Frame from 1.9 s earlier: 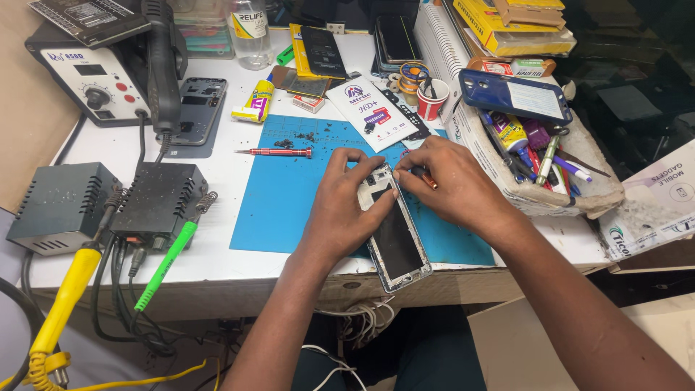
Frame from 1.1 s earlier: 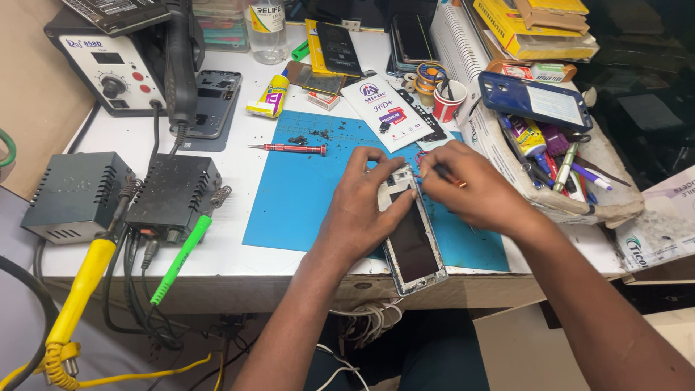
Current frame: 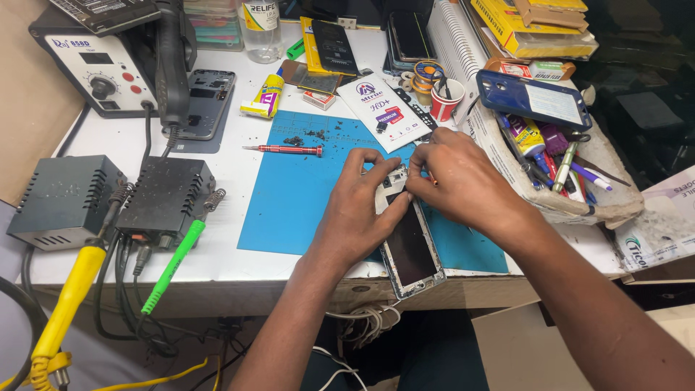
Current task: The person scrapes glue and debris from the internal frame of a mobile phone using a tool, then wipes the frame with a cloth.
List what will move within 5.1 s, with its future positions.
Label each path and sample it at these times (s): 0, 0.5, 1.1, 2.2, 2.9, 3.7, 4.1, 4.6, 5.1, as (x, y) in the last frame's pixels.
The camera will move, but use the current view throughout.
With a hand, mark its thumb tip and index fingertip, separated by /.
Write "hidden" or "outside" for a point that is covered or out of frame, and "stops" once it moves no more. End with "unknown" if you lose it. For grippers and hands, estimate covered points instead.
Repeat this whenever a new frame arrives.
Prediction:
orange-handled scraping tool: (430, 177) (436, 175) hidden (447, 220) (441, 227) (428, 216) (437, 224) stops
left hand: (406, 200)/(398, 158) (407, 200)/(398, 161) (406, 202)/(396, 164) (401, 200)/(391, 175) stops
right hand: (411, 178)/(419, 171) (417, 179)/(423, 168) (415, 184)/(420, 168) (426, 214)/(425, 202) (422, 212)/(423, 205) (412, 210)/(417, 197) (419, 210)/(420, 200) stops

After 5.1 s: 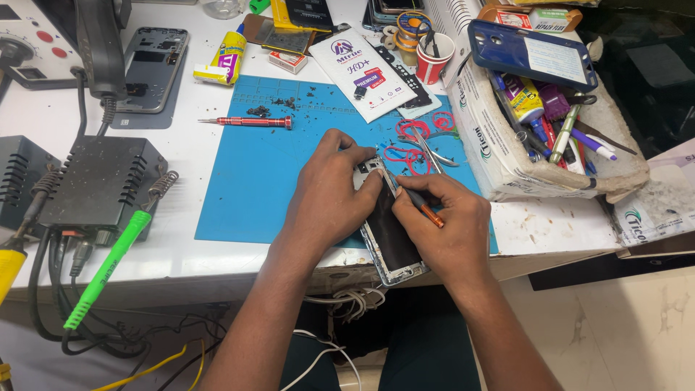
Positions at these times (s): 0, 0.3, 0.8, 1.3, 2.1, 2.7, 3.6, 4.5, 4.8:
orange-handled scraping tool: (419, 203) (415, 198) (413, 191) (418, 199) (418, 199) (415, 193) (413, 192) (423, 150) (435, 135)
left hand: (378, 173)/(371, 151) (378, 173)/(371, 152) (378, 174)/(370, 150) (376, 173)/(370, 150) (377, 174)/(371, 151) (377, 173)/(371, 151) (377, 173)/(370, 153) (380, 171)/(374, 135) (377, 168)/(371, 134)
right hand: (399, 195)/(403, 178) (396, 189)/(400, 173) (394, 183)/(398, 170) (397, 188)/(399, 174) (396, 188)/(399, 176) (396, 185)/(401, 173) (393, 183)/(398, 171) (394, 145)/(399, 133) (402, 129)/(413, 115)

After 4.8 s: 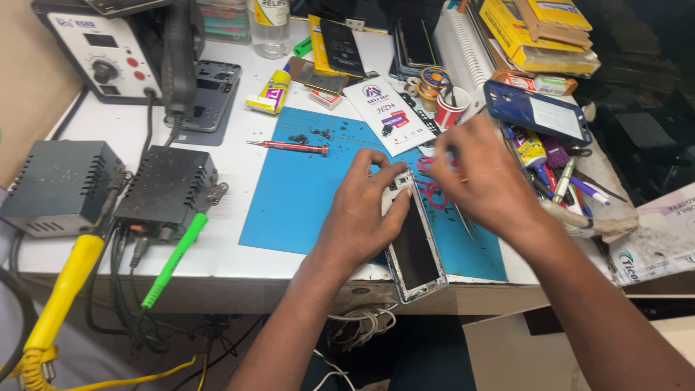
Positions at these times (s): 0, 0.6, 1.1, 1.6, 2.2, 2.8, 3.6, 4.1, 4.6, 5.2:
open phone frame with black center: (412, 237) (411, 238) (412, 238) (412, 236) (412, 236) (416, 231) (415, 230) (414, 227) (423, 189) (406, 201)
orange-handled scraping tool: (457, 171) (449, 175) (438, 174) (454, 182) (490, 173) (461, 185) (443, 196) (460, 158) (509, 187) (514, 228)
left hand: (407, 194)/(403, 166) (408, 194)/(406, 164) (408, 194)/(406, 161) (408, 195)/(407, 163) (409, 192)/(407, 162) (412, 193)/(411, 156) (411, 191)/(408, 153) (420, 193)/(381, 115) (444, 241)/(378, 158) (393, 246)/(373, 172)
right hand: (430, 164)/(439, 153) (420, 177)/(424, 167) (421, 175)/(429, 165) (423, 183)/(428, 175) (458, 151)/(457, 162) (425, 185)/(422, 197) (422, 183)/(432, 167) (420, 156)/(418, 171) (473, 157)/(457, 174) (505, 197)/(471, 203)

